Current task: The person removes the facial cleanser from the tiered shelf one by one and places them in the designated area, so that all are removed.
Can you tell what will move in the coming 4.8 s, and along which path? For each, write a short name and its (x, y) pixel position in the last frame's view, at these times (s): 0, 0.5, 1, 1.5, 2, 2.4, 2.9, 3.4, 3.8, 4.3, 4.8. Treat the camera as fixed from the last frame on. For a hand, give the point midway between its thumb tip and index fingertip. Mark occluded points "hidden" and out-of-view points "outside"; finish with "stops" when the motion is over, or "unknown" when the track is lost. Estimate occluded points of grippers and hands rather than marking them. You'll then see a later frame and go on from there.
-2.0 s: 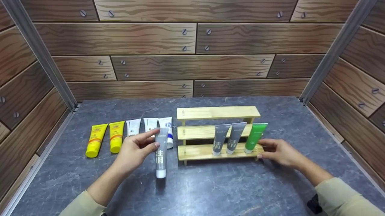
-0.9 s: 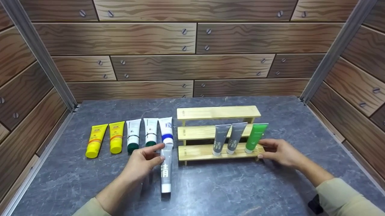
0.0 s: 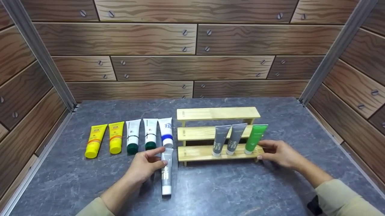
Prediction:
gray facial cleanser tube with white cap: (167, 172) (168, 171) (169, 173) (169, 174) (169, 174) (168, 174) (169, 176) (169, 176) (170, 176) (170, 176) (172, 181)
left hand: (173, 157) (174, 158) (176, 159) (177, 161) (177, 162) (177, 162) (177, 163) (177, 166) (177, 168) (176, 167) (175, 156)

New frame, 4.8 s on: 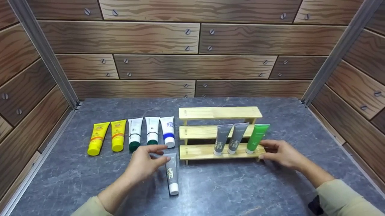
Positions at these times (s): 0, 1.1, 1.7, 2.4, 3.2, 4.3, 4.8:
gray facial cleanser tube with white cap: (221, 139) (221, 139) (221, 140) (222, 139) (209, 141) (159, 142) (152, 149)
left hand: (176, 154) (225, 139) (231, 140) (230, 140) (217, 136) (167, 134) (158, 138)

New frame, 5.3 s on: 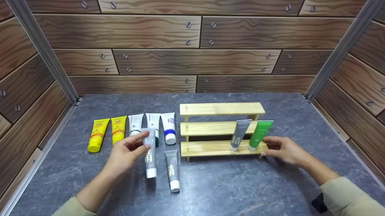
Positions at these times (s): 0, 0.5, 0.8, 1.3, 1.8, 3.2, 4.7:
gray facial cleanser tube with white cap: (150, 153) (149, 159) (149, 162) (150, 166) (150, 168) (153, 171) (155, 173)
left hand: (157, 141) (157, 146) (157, 149) (158, 153) (159, 156) (162, 160) (162, 161)

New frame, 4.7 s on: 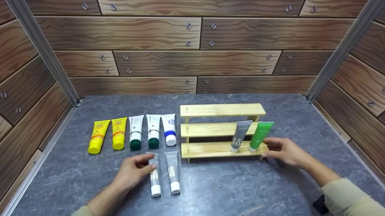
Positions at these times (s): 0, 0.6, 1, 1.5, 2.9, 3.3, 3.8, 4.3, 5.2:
gray facial cleanser tube with white cap: (239, 136) (239, 136) (239, 136) (239, 136) (239, 136) (239, 135) (240, 135) (238, 138) (215, 137)
left hand: (162, 162) (161, 162) (157, 161) (157, 152) (242, 133) (253, 137) (252, 137) (247, 132) (221, 123)

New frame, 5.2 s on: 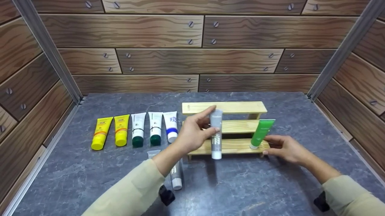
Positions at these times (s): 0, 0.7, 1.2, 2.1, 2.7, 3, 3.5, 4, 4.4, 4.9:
gray facial cleanser tube with white cap: (217, 134) (188, 132) (164, 136) (136, 148) (131, 158) (132, 163) (133, 167) stops
left hand: (223, 120) (194, 117) (171, 121) (144, 132) (140, 141) (141, 146) (143, 151) (144, 153) stops

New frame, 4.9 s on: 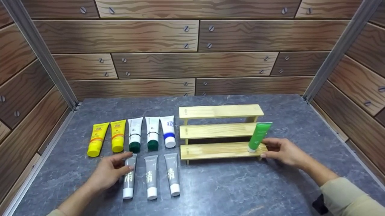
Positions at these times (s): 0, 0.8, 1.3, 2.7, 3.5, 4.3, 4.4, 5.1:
left hand: (141, 161) (141, 163) (140, 164) (137, 157) (207, 137) (262, 135) (266, 135) (270, 139)

